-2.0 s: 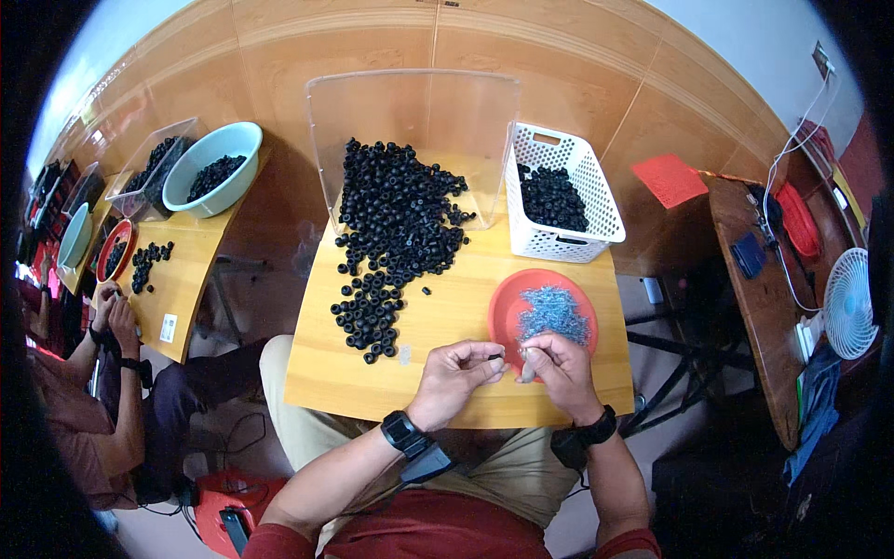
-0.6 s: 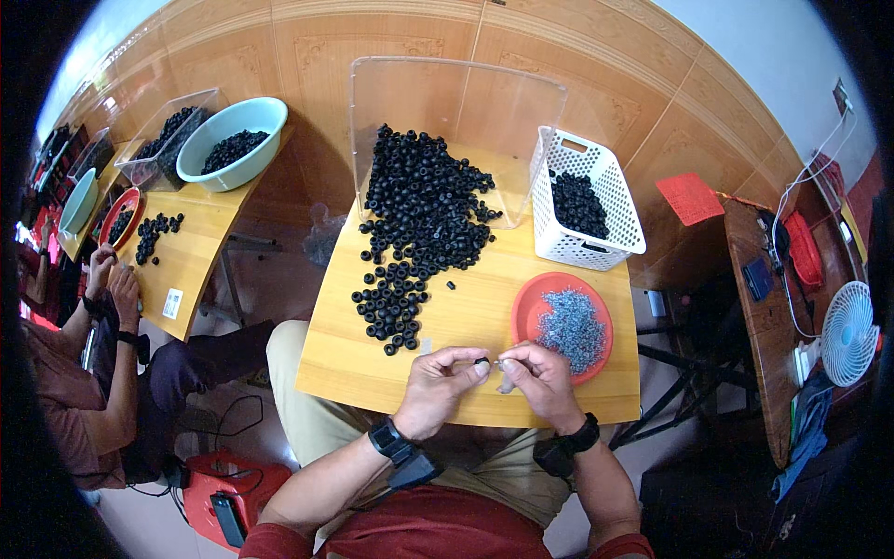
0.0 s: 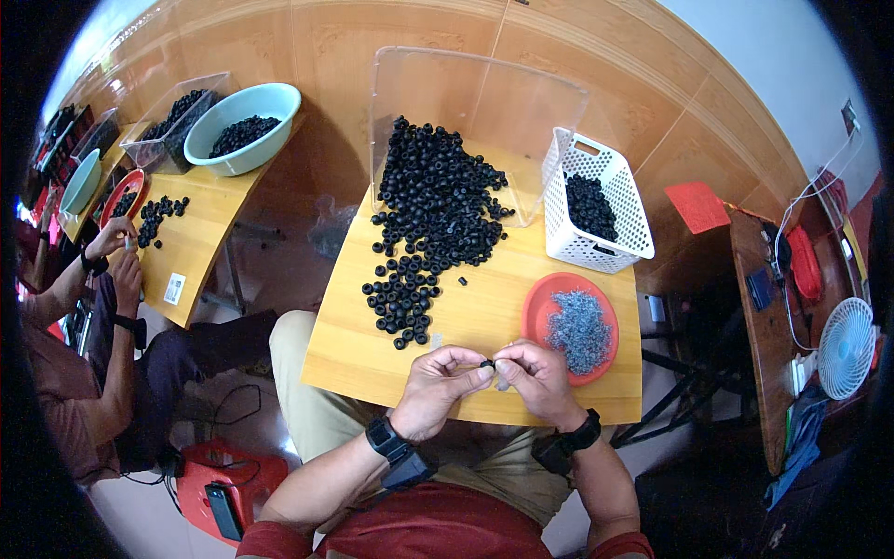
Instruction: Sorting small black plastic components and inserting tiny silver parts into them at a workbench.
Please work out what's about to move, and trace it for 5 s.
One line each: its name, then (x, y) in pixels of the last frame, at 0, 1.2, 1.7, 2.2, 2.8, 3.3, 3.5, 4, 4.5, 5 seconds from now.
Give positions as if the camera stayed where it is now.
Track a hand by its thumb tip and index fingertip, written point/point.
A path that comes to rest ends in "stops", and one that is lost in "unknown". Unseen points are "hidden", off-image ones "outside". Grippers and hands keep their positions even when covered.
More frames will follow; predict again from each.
black plastic ring: (486, 363) (461, 370) (455, 369) (460, 369) (463, 373) (464, 373) (462, 371) (468, 375) (461, 378) (462, 380)
small black plastic insert: (462, 281) (467, 281) (475, 314) (469, 361) (470, 371) (466, 372) (465, 371) (468, 375) (461, 378) (460, 380)
left hand: (482, 369)/(483, 359) (464, 382)/(463, 365) (460, 380)/(458, 364) (465, 379)/(461, 363) (464, 380)/(464, 368) (466, 380)/(460, 364) (462, 378)/(457, 361) (466, 384)/(461, 364) (462, 387)/(452, 371) (461, 388)/(459, 368)
right hand: (500, 364)/(495, 362) (467, 287)/(471, 280) (477, 320)/(477, 310) (472, 372)/(470, 359) (473, 380)/(471, 369) (471, 380)/(471, 370) (469, 381)/(468, 370) stops

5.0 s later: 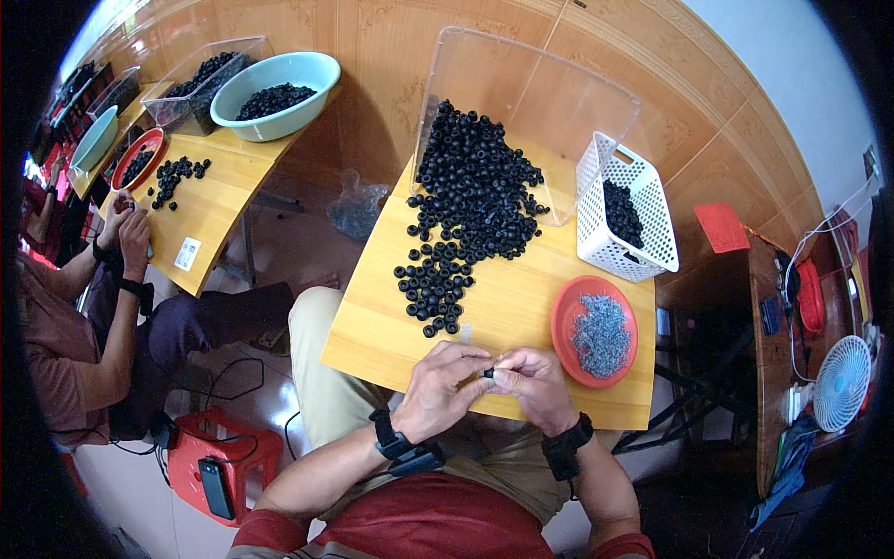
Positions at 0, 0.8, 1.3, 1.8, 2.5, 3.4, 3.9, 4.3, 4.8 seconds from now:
black plastic ring: (489, 373) (526, 330) hidden hidden hidden hidden hidden hidden hidden
black plastic ring: (451, 328) (451, 328) (451, 328) (450, 329) (466, 375) (484, 378) (479, 377) (483, 379) (487, 380)
small black plastic insert: (490, 373) (527, 330) hidden hidden hidden hidden hidden hidden hidden
left hand: (488, 381)/(489, 362) (485, 375)/(483, 354) (457, 372)/(455, 353) (445, 377)/(442, 359) (459, 376)/(461, 363) (476, 382)/(480, 372) (471, 380)/(474, 371) (475, 383)/(478, 374) (482, 387)/(483, 375)
right hand: (499, 373)/(495, 371) (521, 340)/(528, 329) (564, 275)/(566, 263) (459, 342)/(456, 328) (464, 384)/(470, 369) (582, 353)/(584, 350) (574, 354)/(567, 346) (573, 349)/(570, 348) (581, 350)/(578, 345)

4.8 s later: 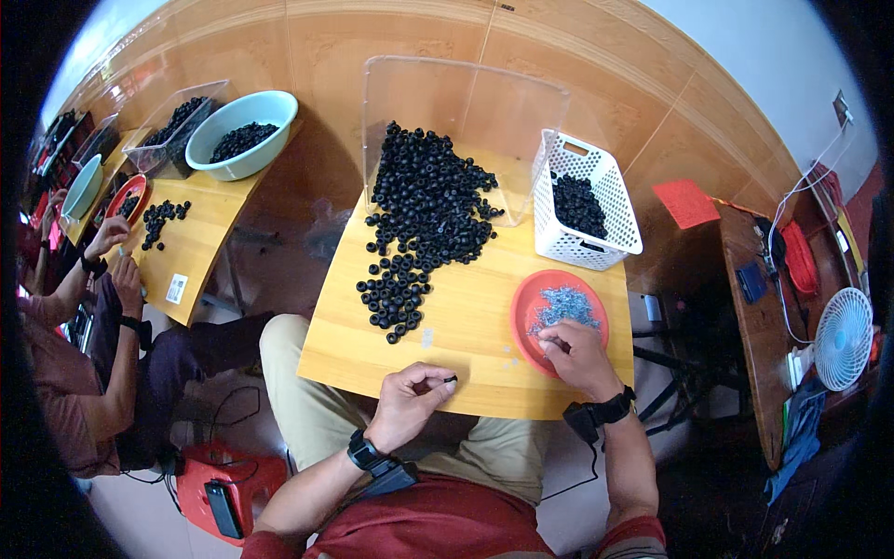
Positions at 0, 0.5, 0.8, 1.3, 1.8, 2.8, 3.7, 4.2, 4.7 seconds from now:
black plastic ring: (451, 379) (465, 387) (460, 388) (445, 379) (437, 383) (436, 365) (445, 372) (449, 375) (451, 377)
small black plastic insert: (493, 235) (493, 235) (493, 235) (493, 235) (500, 235) (483, 301) (463, 367) (459, 374) (459, 375)
tiny silver spring: (539, 338) (474, 385) (469, 386) hidden hidden hidden hidden hidden hidden
left hand: (451, 386)/(451, 376) (466, 395)/(466, 383) (460, 398)/(462, 384) (448, 387)/(444, 374) (444, 390)/(443, 379) (443, 375)/(442, 363) (452, 381)/(449, 368) stops
right hand: (547, 342)/(544, 338) (479, 390)/(479, 381) (471, 392)/(471, 384) (459, 385)/(459, 370) (503, 246)/(506, 235) (490, 309)/(484, 299) (468, 372)/(460, 364) (465, 376)/(460, 371) (466, 376)/(461, 374)

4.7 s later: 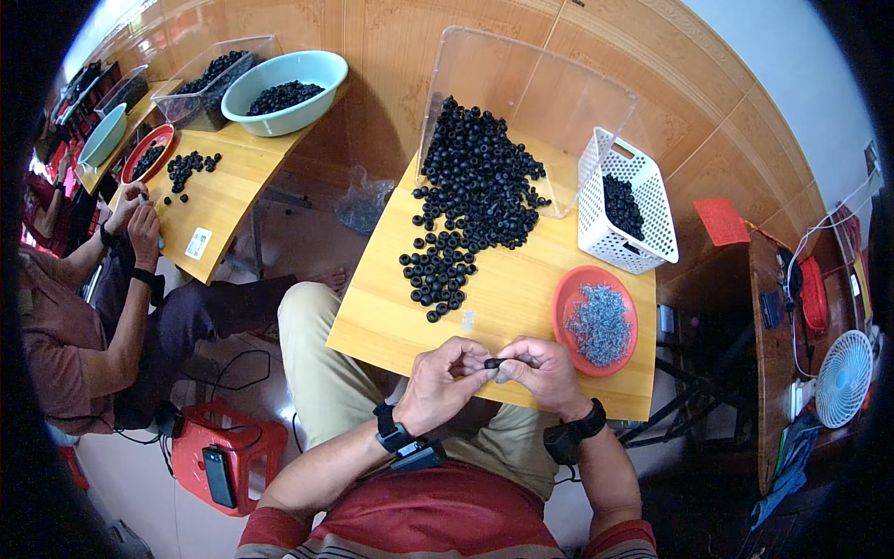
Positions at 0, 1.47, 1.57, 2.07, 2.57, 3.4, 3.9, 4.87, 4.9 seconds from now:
black plastic ring: (492, 363) (488, 370) (488, 370) (521, 334) hidden hidden hidden hidden hidden
black plastic ring: (433, 316) (433, 316) (433, 316) (433, 316) (433, 316) (440, 329) (462, 352) (470, 361) (471, 360)
small black plastic insert: (496, 362) (489, 370) (490, 371) (523, 335) hidden hidden hidden hidden hidden
left hand: (490, 373)/(482, 354) (490, 378)/(490, 358) (490, 380)/(492, 362) (488, 373)/(488, 350) (452, 359)/(448, 338) (440, 338)/(441, 322) (461, 361)/(462, 346) (471, 368)/(470, 355) (471, 368)/(470, 355)
right hand: (502, 363)/(496, 361) (500, 366)/(493, 364) (500, 366)/(497, 363) (529, 337)/(530, 330) (563, 268)/(566, 256) (532, 354)/(533, 343) (577, 319)/(578, 303) (570, 309)/(567, 296) (570, 309)/(567, 296)

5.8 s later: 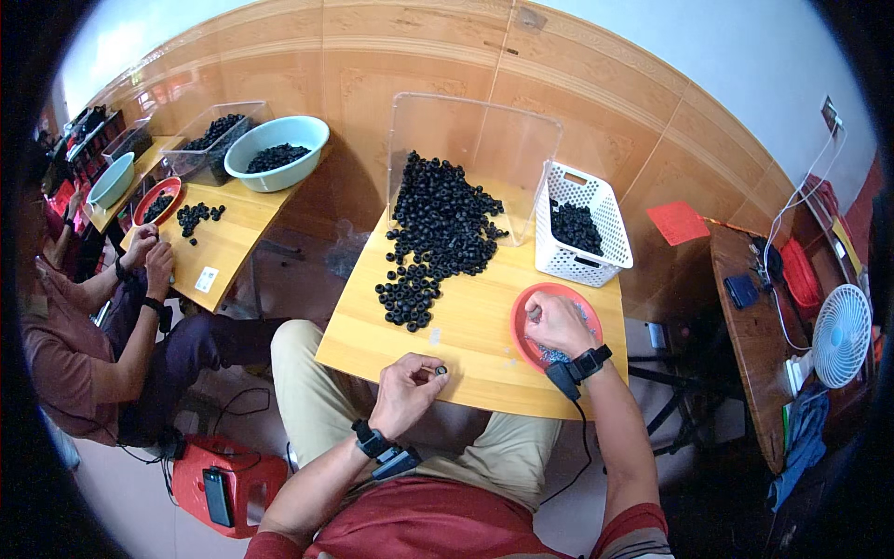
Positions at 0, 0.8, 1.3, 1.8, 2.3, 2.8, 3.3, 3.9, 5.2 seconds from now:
black plastic ring: (441, 370) hidden hidden (479, 364) (472, 369) (487, 375) (474, 374) (449, 359) (449, 365)
left hand: (444, 378)/(439, 367) (487, 368)/(495, 364) (486, 368)/(493, 363) (471, 367)/(473, 357) (472, 375)/(470, 362) (484, 381)/(481, 367) (474, 381)/(474, 370) (453, 368)/(453, 358) (454, 370)/(450, 367)
right hand: (533, 322)/(533, 313) (505, 378)/(504, 365) (502, 374)/(506, 367) (508, 365)/(502, 359) (498, 372)/(492, 372) (498, 376)/(492, 377) (483, 378)/(476, 375) (467, 352)/(469, 342) (472, 292)/(475, 290)

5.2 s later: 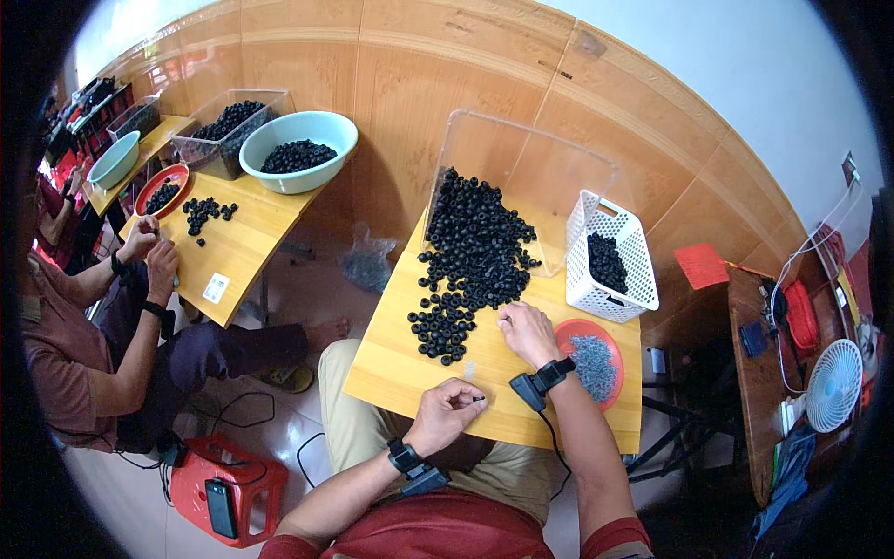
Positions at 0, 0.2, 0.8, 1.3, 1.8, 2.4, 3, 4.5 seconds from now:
small black plastic insert: hidden (501, 323) (503, 358) (500, 369) (498, 375) (486, 391) (488, 398) (487, 405)
right hand: (502, 321)/(504, 319) (502, 330)/(503, 324) (500, 366)/(501, 355) (501, 377)/(497, 368) (498, 381)/(495, 374) (490, 393)/(485, 388) (493, 399)/(487, 395) (497, 403)/(485, 403)

